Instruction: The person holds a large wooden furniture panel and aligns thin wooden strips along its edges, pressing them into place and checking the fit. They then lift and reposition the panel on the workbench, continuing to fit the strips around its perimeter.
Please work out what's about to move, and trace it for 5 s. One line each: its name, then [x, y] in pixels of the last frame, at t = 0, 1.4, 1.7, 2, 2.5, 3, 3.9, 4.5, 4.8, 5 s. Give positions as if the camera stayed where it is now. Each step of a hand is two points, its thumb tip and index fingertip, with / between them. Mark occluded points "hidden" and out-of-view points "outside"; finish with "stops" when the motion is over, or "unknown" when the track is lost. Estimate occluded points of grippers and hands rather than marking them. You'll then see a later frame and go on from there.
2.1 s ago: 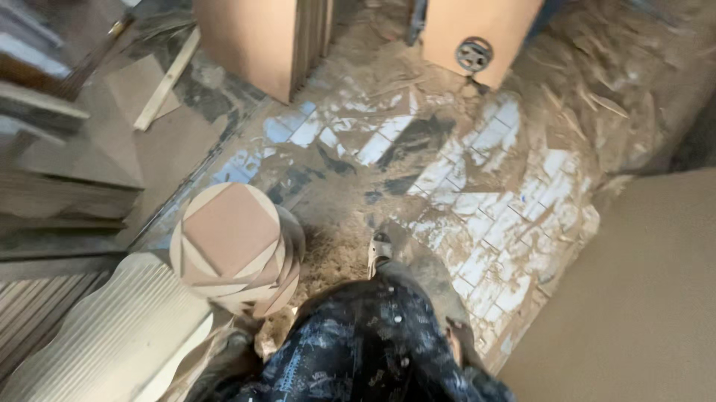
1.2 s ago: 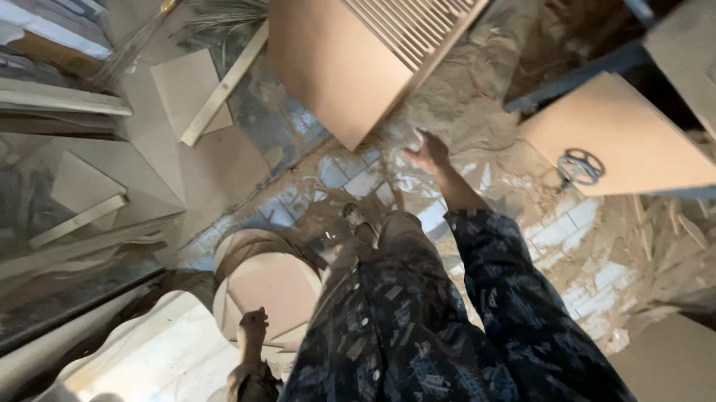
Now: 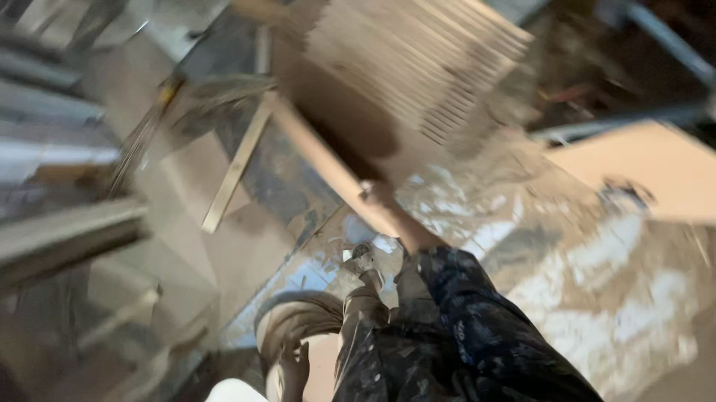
square wooden panel with edge strips: [333, 162] [661, 359] outside outside outside outside outside outside outside outside
left hand: [310, 335]/[299, 329] outside outside outside outside outside outside outside outside outside
right hand: [359, 192]/[362, 186] outside outside outside outside outside outside outside outside outside

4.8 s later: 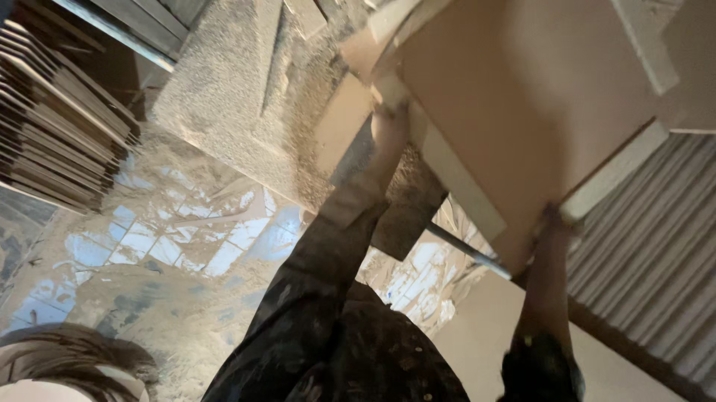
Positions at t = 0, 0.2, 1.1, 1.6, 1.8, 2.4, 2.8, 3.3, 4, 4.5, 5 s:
square wooden panel with edge strips: [515, 95] [517, 100] [471, 156] [464, 161] [463, 164] [462, 162] [474, 161] [470, 157] [458, 158] [479, 128] [491, 118]
left hand: [408, 95]/[401, 104] [403, 101]/[397, 106] [357, 175]/[355, 180] [351, 148]/[351, 155] [346, 153]/[346, 160] [363, 189]/[363, 201] [373, 195]/[375, 204] [365, 184]/[366, 196] [351, 172]/[355, 175] [373, 114]/[373, 124] [386, 92]/[382, 104]
right hand: [557, 204]/[562, 208] [544, 209]/[564, 212] [518, 271]/[533, 259] [501, 272]/[512, 258] [496, 277]/[505, 268] [489, 278]/[491, 273] [513, 272]/[513, 262] [485, 278]/[497, 267] [466, 280]/[468, 273] [449, 265]/[473, 240] [453, 249]/[480, 225]

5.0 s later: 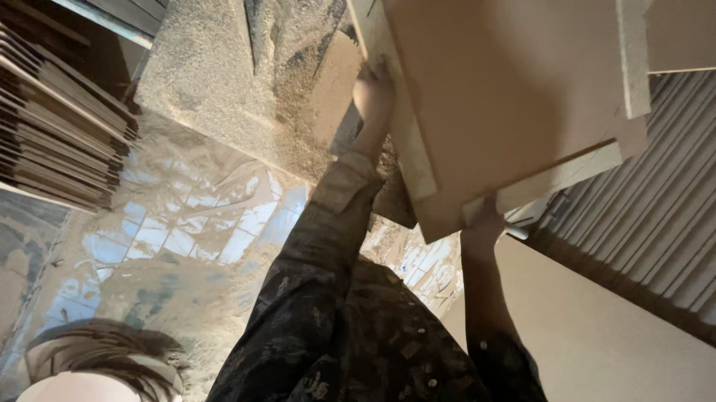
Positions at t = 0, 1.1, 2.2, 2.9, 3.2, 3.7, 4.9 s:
square wooden panel with edge strips: [498, 67] [476, 104] [477, 107] [475, 115] [482, 109] [476, 116] [482, 99]
left hand: [381, 50]/[378, 64] [355, 131]/[352, 126] [354, 94]/[351, 108] [329, 108]/[327, 128] [335, 91]/[327, 102] [324, 85]/[316, 104] [350, 151]/[347, 165]
right hand: [465, 214]/[493, 186] [460, 235]/[462, 226] [457, 230]/[459, 220] [454, 230]/[446, 223] [464, 220]/[459, 213] [443, 243]/[439, 230] [423, 204]/[418, 202]

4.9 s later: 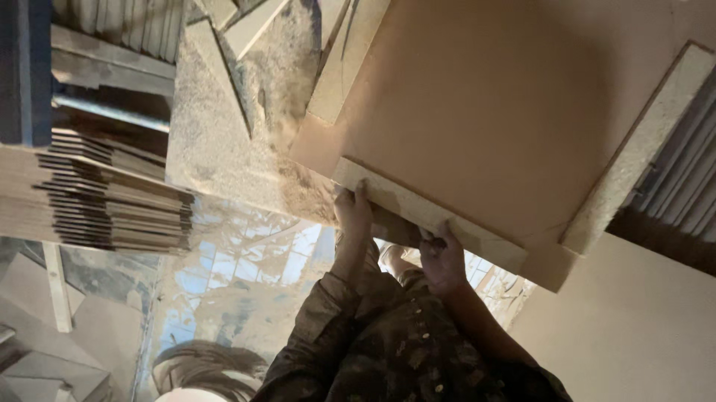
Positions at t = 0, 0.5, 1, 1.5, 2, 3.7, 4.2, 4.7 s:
square wooden panel with edge strips: [492, 100] [503, 94] [493, 89] [474, 130] [477, 186] [477, 185] [496, 154] [489, 123]
left hand: [362, 180]/[363, 193] [365, 167]/[367, 185] [364, 169]/[371, 188] [341, 163]/[342, 170] [323, 191]/[323, 203] unknown
right hand: [446, 222]/[440, 220] [453, 213]/[449, 216] [564, 252]/[565, 251] [602, 198]/[605, 193] [514, 298]/[516, 290] [534, 286]/[561, 271] [591, 225]/[622, 203] [605, 187]/[646, 169]

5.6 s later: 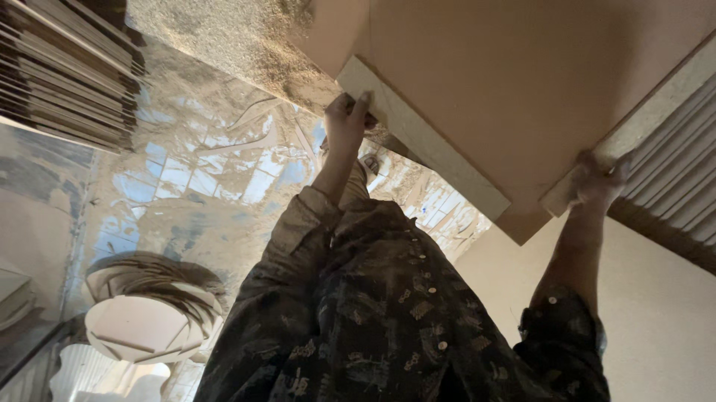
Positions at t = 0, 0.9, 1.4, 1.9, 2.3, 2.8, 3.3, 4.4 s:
square wooden panel with edge strips: [509, 50] [515, 42] [511, 42] [510, 41] [499, 45] [501, 40] outside [512, 49]
left hand: [368, 93]/[369, 104] [375, 87]/[374, 101] [366, 77]/[367, 90] [359, 63]/[360, 75] [355, 50]/[354, 68] [376, 64]/[369, 59] outside/[400, 11] [378, 26]/[372, 46]
right hand: [583, 156]/[615, 141] [597, 147]/[639, 135] [624, 154]/[604, 141] [573, 159]/[593, 150] [553, 161]/[583, 147] [545, 158]/[566, 148] [568, 122]/[584, 116] [531, 166]/[544, 159]

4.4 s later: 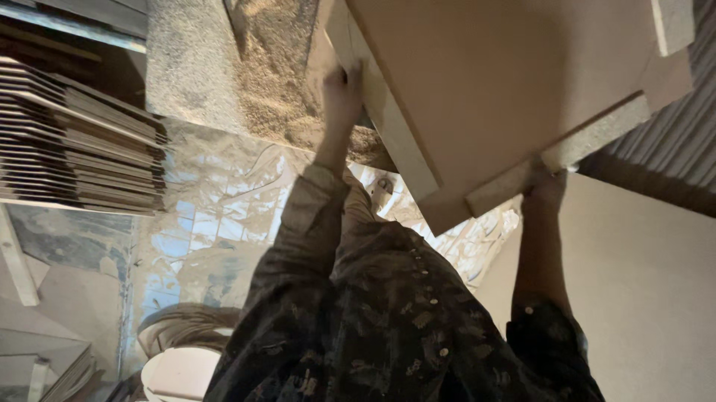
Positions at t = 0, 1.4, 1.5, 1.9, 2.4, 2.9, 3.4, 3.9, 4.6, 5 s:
square wooden panel with edge strips: [492, 56] [518, 11] [518, 12] [500, 47] [497, 41] [499, 35] [493, 41] [485, 46] [476, 52] [491, 25]
left hand: [360, 63]/[359, 80] [376, 10]/[371, 23] [378, 16]/[371, 37] [358, 63]/[358, 82] [346, 55]/[350, 64] [345, 61]/[343, 78] [341, 60]/[339, 77] [316, 33]/[308, 32] [351, 138]/[356, 154] [359, 103]/[363, 120]
right hand: [539, 160]/[551, 150] [514, 123]/[513, 128] [514, 128]/[510, 134] [504, 170]/[502, 162] [533, 163]/[528, 156] [520, 163]/[513, 155] [514, 169]/[511, 166] [479, 172]/[475, 175] [454, 177]/[451, 184] [463, 152]/[459, 159]

